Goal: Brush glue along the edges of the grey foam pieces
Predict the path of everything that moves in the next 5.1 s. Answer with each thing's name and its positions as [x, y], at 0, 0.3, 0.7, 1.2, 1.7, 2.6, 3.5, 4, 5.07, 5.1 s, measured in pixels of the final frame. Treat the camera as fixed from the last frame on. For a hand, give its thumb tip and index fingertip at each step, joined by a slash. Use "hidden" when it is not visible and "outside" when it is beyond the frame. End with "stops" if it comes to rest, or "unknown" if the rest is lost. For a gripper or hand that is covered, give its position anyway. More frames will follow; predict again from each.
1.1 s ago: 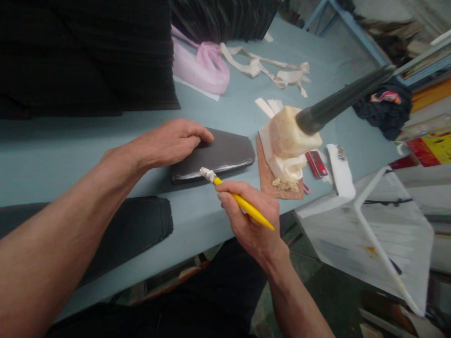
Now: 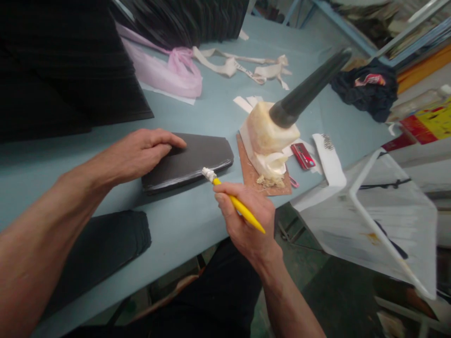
yellow-handled glue brush: [234, 200] [214, 206] [209, 212] [209, 207] [252, 186] [259, 180] [254, 136] [245, 132] [243, 127] [244, 126]
left hand: [174, 150]/[185, 150] [174, 148]/[183, 150] [177, 149]/[183, 149] [177, 148]/[182, 149] [177, 147]/[181, 149] [175, 150]/[186, 153] [181, 156]/[188, 154] stops
right hand: [216, 194]/[206, 196] [200, 200]/[192, 202] [198, 204]/[192, 205] [193, 203]/[188, 203] [239, 180]/[230, 182] [250, 171]/[240, 174] [240, 130]/[234, 133] [231, 127]/[226, 133] [229, 120]/[226, 130] [229, 120]/[227, 130]

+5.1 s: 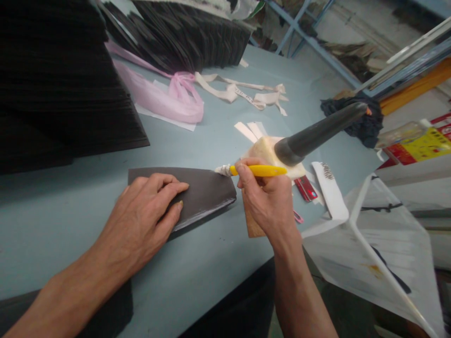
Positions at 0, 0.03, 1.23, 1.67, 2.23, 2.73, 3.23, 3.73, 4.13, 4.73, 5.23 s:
yellow-handled glue brush: [252, 171] [253, 170] [229, 163] [218, 163] [189, 164] [189, 161] [171, 159] [150, 164] [150, 165] [133, 166] [162, 162]
left hand: [181, 201]/[187, 188] [181, 201]/[188, 188] [178, 201]/[189, 189] [177, 200]/[188, 190] [182, 204]/[189, 193] [185, 205]/[190, 197] [187, 207]/[191, 195] [189, 205]/[192, 196] [188, 206]/[192, 193] [185, 203]/[191, 186] [189, 205]/[192, 194]
right hand: [236, 163]/[232, 171] [237, 162]/[233, 171] [205, 157]/[206, 167] [196, 156]/[198, 165] [171, 157]/[174, 166] [159, 156]/[166, 165] [138, 154]/[147, 164] [124, 158]/[135, 167] [119, 162]/[127, 171] [99, 161]/[113, 168] [135, 161]/[143, 168]

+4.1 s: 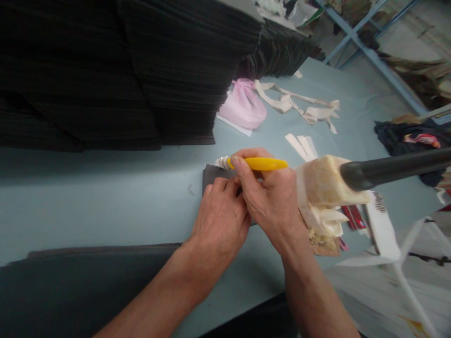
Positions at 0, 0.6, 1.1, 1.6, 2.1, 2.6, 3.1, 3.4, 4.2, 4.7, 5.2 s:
yellow-handled glue brush: [252, 163] [240, 161] [255, 162] [274, 167] [293, 174] [308, 182] [319, 185] [362, 196] [397, 301] [381, 296] [399, 315]
grey tapered foam piece: [240, 191] [240, 191] [240, 191] [240, 191] [240, 191] [240, 191] [240, 191] [240, 191] [240, 191] [240, 191] [245, 181]
left hand: [249, 203]/[249, 192] [246, 200]/[249, 185] [249, 203]/[248, 193] [247, 203]/[247, 194] [248, 200]/[249, 190] [249, 199]/[247, 188] [250, 198]/[248, 187] [253, 202]/[247, 187] [243, 226]/[239, 188] [251, 227]/[239, 193] [242, 219]/[240, 200]
right hand: [229, 156]/[226, 164] [221, 153]/[217, 160] [237, 157]/[233, 163] [256, 160]/[251, 166] [276, 166]/[268, 173] [295, 174]/[285, 178] [309, 178]/[298, 183] [339, 185]/[323, 187] [376, 281]/[362, 277] [370, 282]/[348, 273] [396, 301]/[364, 285]

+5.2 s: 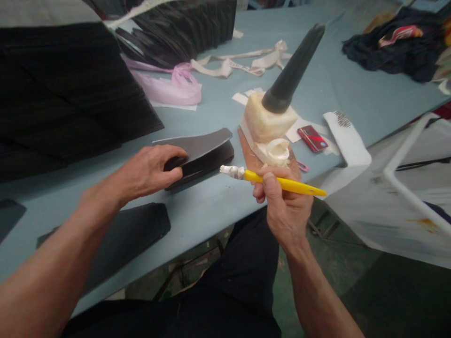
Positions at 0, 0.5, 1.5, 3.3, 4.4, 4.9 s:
yellow-handled glue brush: [273, 182] [285, 190] [205, 146] [188, 263] [222, 290] [114, 275]
grey tapered foam piece: [190, 147] [189, 145] [70, 118] [61, 283] [89, 321] [12, 274]
left hand: [179, 170]/[188, 162] [177, 161]/[176, 161] [48, 163]/[53, 166] outside outside outside
right hand: [264, 173]/[255, 175] [270, 187]/[263, 178] [188, 168]/[193, 157] [122, 296]/[124, 325] [174, 298]/[165, 303] [91, 265]/[103, 277]

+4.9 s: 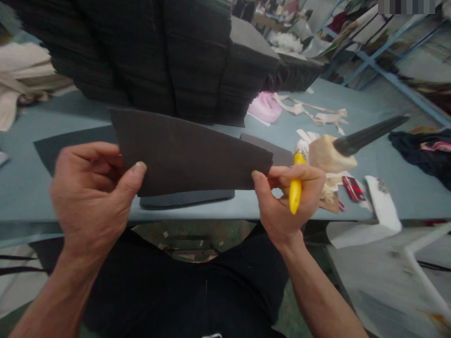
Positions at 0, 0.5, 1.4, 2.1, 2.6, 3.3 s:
yellow-handled glue brush: [298, 175] [271, 173] [250, 160] [247, 162] stops
grey tapered foam piece: [192, 157] [192, 170] [191, 175] [191, 178] stops
left hand: [147, 165]/[123, 154] [153, 172]/[146, 162] [155, 174]/[156, 171] [157, 178]/[159, 176] stops
right hand: [255, 171]/[278, 176] [238, 177]/[253, 179] [225, 177]/[232, 174] [227, 179]/[230, 178] stops

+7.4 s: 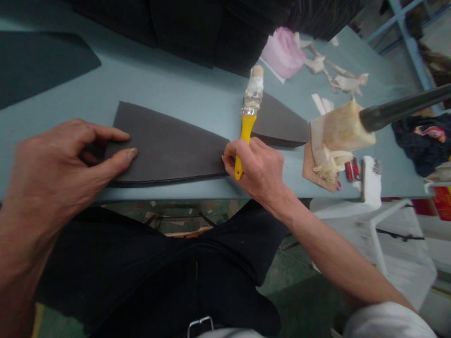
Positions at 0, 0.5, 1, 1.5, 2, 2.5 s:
yellow-handled glue brush: [248, 122] [239, 132] [231, 139] [231, 136] [229, 138] [225, 145]
left hand: [130, 147]/[126, 136] [133, 149]/[131, 141] [132, 152]/[132, 145] [121, 146]/[133, 145] [124, 154]/[135, 147] [156, 150]/[164, 131]
right hand: [232, 153]/[228, 157] [210, 161]/[221, 159] [213, 163]/[206, 170] [212, 164]/[209, 169] [211, 164]/[209, 170] [209, 161]/[207, 169]

